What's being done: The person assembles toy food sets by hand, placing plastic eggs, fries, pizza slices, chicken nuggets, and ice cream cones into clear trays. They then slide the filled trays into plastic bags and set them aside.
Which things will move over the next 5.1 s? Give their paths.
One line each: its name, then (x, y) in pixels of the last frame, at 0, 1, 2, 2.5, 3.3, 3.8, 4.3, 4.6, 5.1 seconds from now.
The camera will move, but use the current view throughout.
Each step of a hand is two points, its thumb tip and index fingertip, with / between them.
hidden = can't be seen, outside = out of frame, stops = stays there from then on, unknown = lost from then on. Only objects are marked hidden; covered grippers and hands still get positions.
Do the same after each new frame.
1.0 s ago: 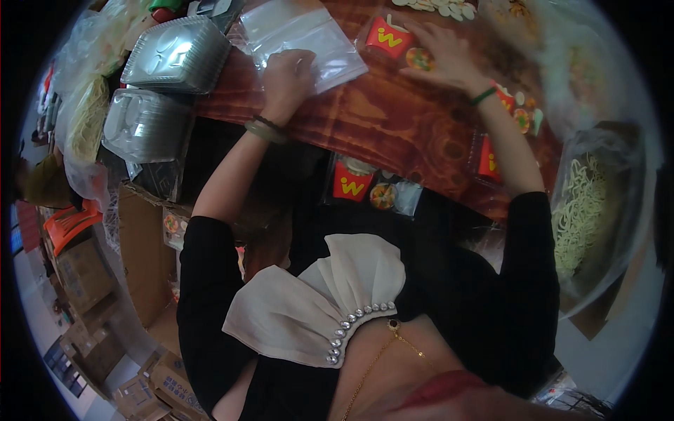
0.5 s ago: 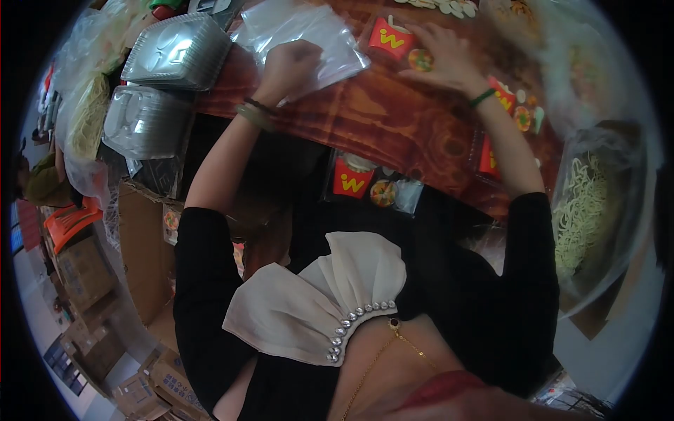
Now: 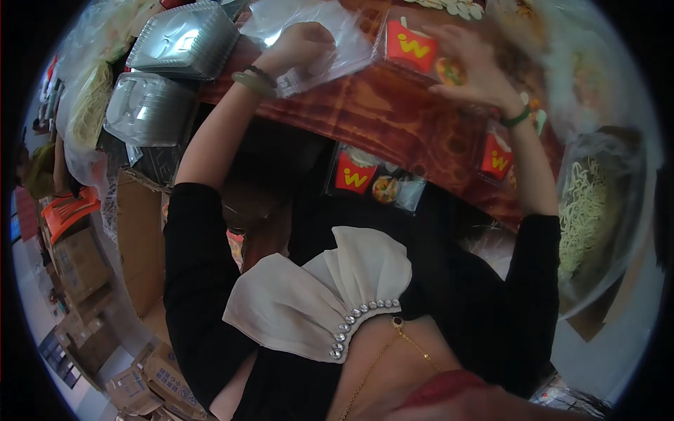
clear tray of toy food with red fries carton: (434, 58) (409, 74) (409, 71) (403, 64) (393, 57) (396, 55) (388, 170) (390, 173) (391, 167)
clear plastic bag: (318, 47) (306, 46) (314, 46) (326, 44) (353, 50) (401, 57) (389, 163) stops
left hand: (336, 45)/(329, 43) (345, 43)/(338, 41) (349, 45)/(337, 39) (351, 51)/(360, 37) (383, 62)/(392, 46) (464, 96)/(480, 87) (366, 103)/(373, 101) (371, 97)/(378, 97) (363, 103)/(371, 97)
right hand: (436, 88)/(430, 32) (419, 101)/(401, 50) (423, 92)/(398, 47) (414, 85)/(397, 32) (402, 87)/(408, 33) (462, 71)/(474, 47) (424, 94)/(435, 88) (379, 94)/(381, 82) (486, 64)/(474, 59)

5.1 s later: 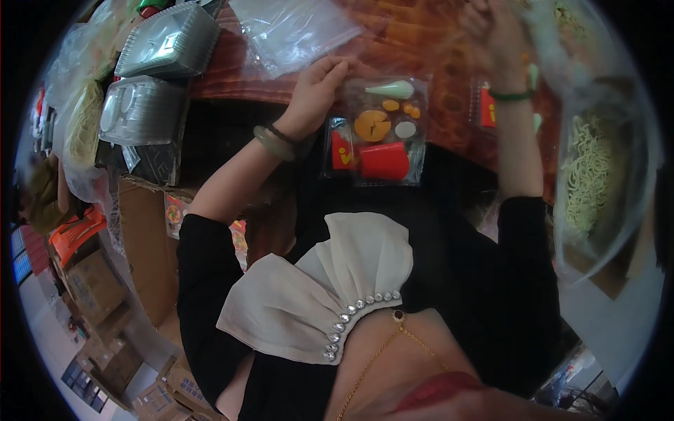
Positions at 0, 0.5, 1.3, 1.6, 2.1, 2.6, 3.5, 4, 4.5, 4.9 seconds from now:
clear tray of toy food with red fries carton: (388, 132) (387, 137) (380, 133) (361, 163) (380, 176) (396, 163) stops
clear plastic bag: (388, 124) (385, 133) (380, 133) (361, 158) (381, 172) (396, 163) stops
clear plastic tray lid: (168, 40) (168, 40) (168, 40) (168, 40) (168, 40) (168, 40) (150, 51) outside (446, 33) (500, 112)
left hand: (349, 69)/(357, 64) (337, 105)/(338, 101) (382, 227)/(401, 197) (336, 153)/(304, 118) (360, 168)/(363, 140) (339, 164)/(321, 134) (160, 72)/(152, 59) (125, 37)/(67, 72) (453, 34)/(458, 29) (467, 86)/(458, 67)
right hand: (464, 16)/(452, 13) (434, 104)/(433, 106) (448, 131)/(424, 100) (403, 162)/(394, 135) (396, 185)/(408, 136) (209, 59)/(192, 27) (163, 52)/(165, 46) unknown

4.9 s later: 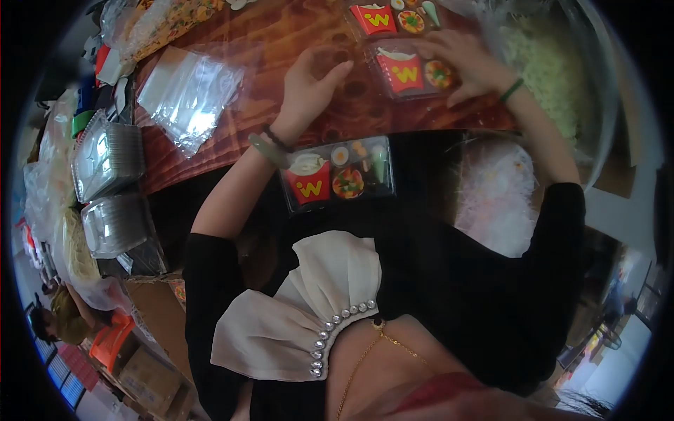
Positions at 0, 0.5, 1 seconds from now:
clear tray of toy food with red fries carton: (420, 69) (355, 70) (346, 72)
clear plastic tray lid: (414, 67) (347, 70) (339, 70)
left hand: (348, 68)/(336, 54) (268, 81)/(252, 61) (327, 100)/(306, 51)
right hand: (452, 96)/(419, 42) (375, 102)/(353, 52) (371, 94)/(365, 40)

